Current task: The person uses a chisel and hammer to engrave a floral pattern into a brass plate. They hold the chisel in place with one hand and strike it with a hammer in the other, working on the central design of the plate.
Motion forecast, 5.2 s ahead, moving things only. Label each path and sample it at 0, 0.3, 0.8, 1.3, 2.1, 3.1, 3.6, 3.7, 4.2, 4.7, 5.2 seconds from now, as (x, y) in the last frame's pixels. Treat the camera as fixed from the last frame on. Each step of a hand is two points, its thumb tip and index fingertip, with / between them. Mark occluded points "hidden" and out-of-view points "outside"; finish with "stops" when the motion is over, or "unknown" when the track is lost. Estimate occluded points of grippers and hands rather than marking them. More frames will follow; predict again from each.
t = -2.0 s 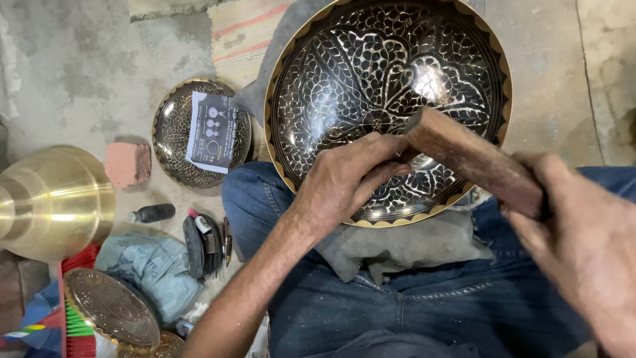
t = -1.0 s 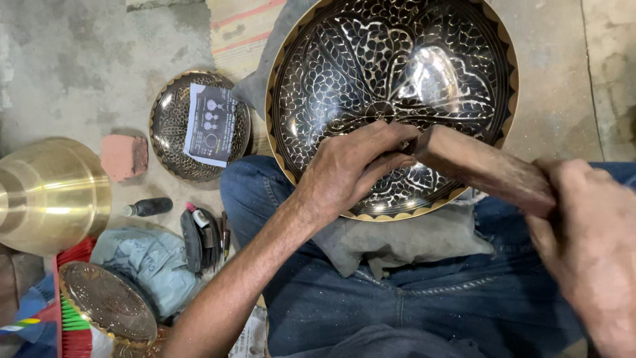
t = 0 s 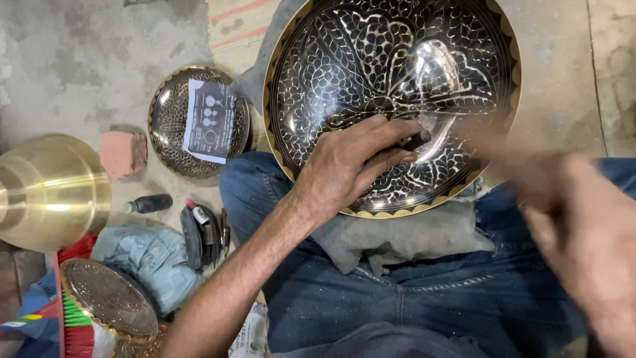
wooden mallet stick: (502, 154) (486, 167) (498, 164) (501, 157) (456, 115) (449, 101) (447, 105) (450, 128) (461, 113) (462, 157) (472, 158)
small metal chisel: (417, 139) (411, 143) (419, 141) (386, 135) (370, 150) (373, 151) (373, 150) (366, 152) (375, 149) (378, 153) (395, 149)
left hand: (407, 160)/(415, 129) (405, 159)/(412, 129) (405, 164)/(418, 131) (392, 147)/(391, 120) (379, 159)/(368, 140) (383, 158)/(373, 142) (381, 156)/(371, 138) (376, 159)/(367, 137) (380, 160)/(371, 135) (381, 160)/(376, 137) (394, 167)/(392, 141)
right hand: (523, 202)/(531, 177) (519, 201)/(531, 169) (527, 198)/(537, 167) (523, 191)/(540, 153) (530, 116)/(513, 71) (505, 112)/(507, 69) (511, 130)/(514, 99) (522, 140)/(518, 111) (521, 151)/(522, 110) (521, 179)/(521, 138) (505, 188)/(513, 146)

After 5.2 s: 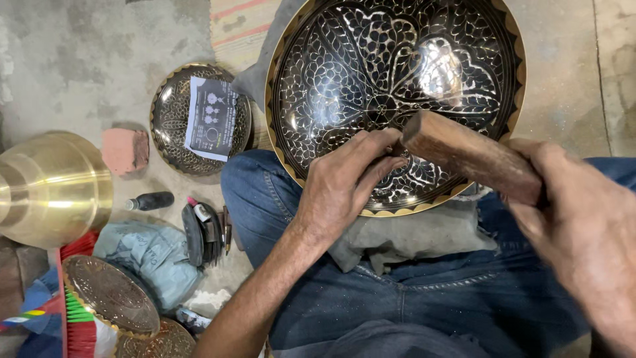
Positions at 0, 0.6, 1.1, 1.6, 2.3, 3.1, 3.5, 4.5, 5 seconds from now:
wooden mallet stick: (474, 157) (547, 113) (471, 155) (494, 154) (543, 141) (565, 210) (573, 195) (471, 156) (598, 94)
left hand: (395, 165)/(393, 140) (396, 162)/(393, 132) (393, 161)/(392, 131) (396, 161)/(395, 130) (398, 162)/(399, 128) (395, 160)/(398, 127) (394, 161)/(397, 128) (390, 161)/(385, 131) (389, 164)/(383, 131)
right hand: (507, 187)/(515, 145) (523, 175)/(554, 153) (522, 194)/(531, 164) (518, 199)/(536, 159) (530, 179)/(548, 154) (581, 163)/(559, 193) (559, 170)/(558, 163) (515, 194)/(518, 161) (537, 164)/(556, 163)

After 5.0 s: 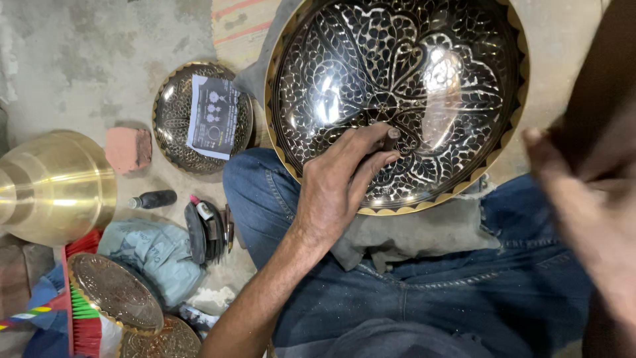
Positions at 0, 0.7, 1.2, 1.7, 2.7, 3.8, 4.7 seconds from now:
wooden mallet stick: (601, 89) (474, 160) (520, 126) (508, 134) (466, 163) (499, 148) (466, 162)
left hand: (390, 161)/(385, 128) (387, 155)/(381, 125) (388, 159)/(386, 132) (390, 162)/(387, 128) (385, 160)/(386, 129) (389, 160)/(392, 128) (394, 160)/(400, 123)
right hand: (539, 161)/(559, 160) (529, 202)/(523, 167) (529, 175)/(555, 138) (526, 156)/(545, 129) (511, 195)/(513, 164) (501, 193)/(528, 159) (505, 205)/(517, 175)

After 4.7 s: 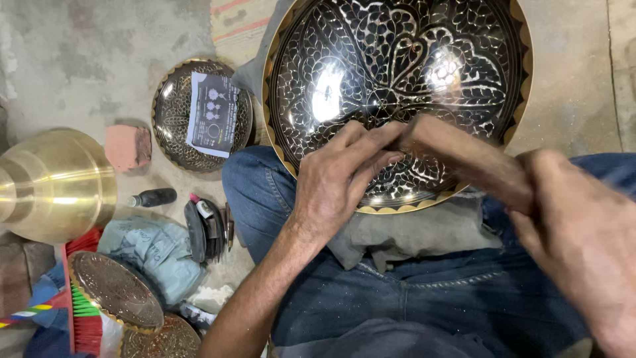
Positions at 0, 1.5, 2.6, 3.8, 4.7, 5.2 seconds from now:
wooden mallet stick: (469, 161) (450, 108) (436, 89) (439, 99) (441, 108) (446, 81)
small metal chisel: (396, 144) (360, 134) (360, 139) (357, 145) (356, 154) (365, 134)
left hand: (395, 159)/(402, 121) (373, 139)/(358, 116) (373, 142)/(359, 122) (372, 144)/(347, 117) (369, 144)/(350, 117) (379, 144)/(363, 123)
right hand: (508, 205)/(522, 174) (502, 138)/(511, 84) (494, 94)/(507, 55) (511, 110)/(504, 65) (517, 115)/(508, 68) (508, 108)/(511, 68)

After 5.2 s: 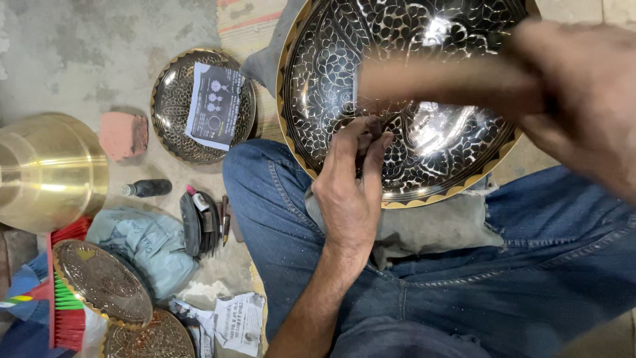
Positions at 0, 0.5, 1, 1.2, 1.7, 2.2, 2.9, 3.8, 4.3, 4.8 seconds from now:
wooden mallet stick: (449, 84) (454, 65) (449, 74) (457, 54) (451, 55) (445, 106) (451, 110) (478, 67) (466, 72) (516, 15)
small metal chisel: (369, 131) (367, 128) (367, 130) (365, 128) (365, 126) (362, 139) (362, 139) (376, 118) stops
left hand: (381, 142)/(367, 120) (379, 139)/(364, 117) (376, 142)/(363, 120) (374, 142)/(360, 119) (377, 141)/(360, 118) (378, 141)/(358, 117) (379, 138)/(362, 108) (382, 135)/(372, 107) stops
right hand: (508, 113)/(513, 73) (509, 109)/(501, 63) (516, 106)/(518, 68) (504, 101)/(502, 54) (506, 112)/(509, 70) (510, 115)/(515, 78) (512, 130)/(505, 86) (515, 122)/(523, 67) (522, 119)/(520, 84) (539, 119)/(533, 101)

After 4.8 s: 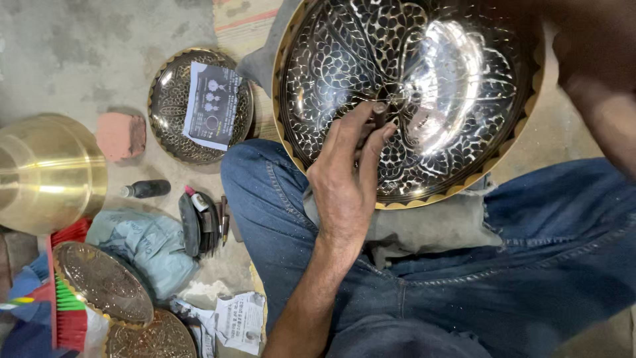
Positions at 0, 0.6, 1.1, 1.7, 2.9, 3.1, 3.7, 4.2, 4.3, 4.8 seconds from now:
wooden mallet stick: (517, 10) (494, 32) (535, 88) (479, 143) (527, 111) (525, 127) (499, 131) (484, 124) (484, 122) (511, 86)
small metal chisel: (376, 113) (379, 113) (382, 119) (409, 125) (418, 118) (419, 119) (365, 108) (403, 113) (397, 113) (406, 108)
left hand: (381, 132)/(372, 104) (384, 130)/(374, 104) (395, 136)/(388, 106) (406, 143)/(407, 113) (412, 140)/(416, 107) (410, 143)/(418, 110) (378, 123)/(368, 96) (406, 135)/(406, 104) stops
right hand: (539, 116)/(534, 97) (540, 134)/(535, 115) (540, 134)/(569, 94) (513, 183)/(529, 149) (528, 166)/(553, 141) (528, 174)/(550, 142) (527, 167)/(537, 138) (518, 162)/(530, 125) (534, 155)/(534, 120) (534, 144)/(553, 117)

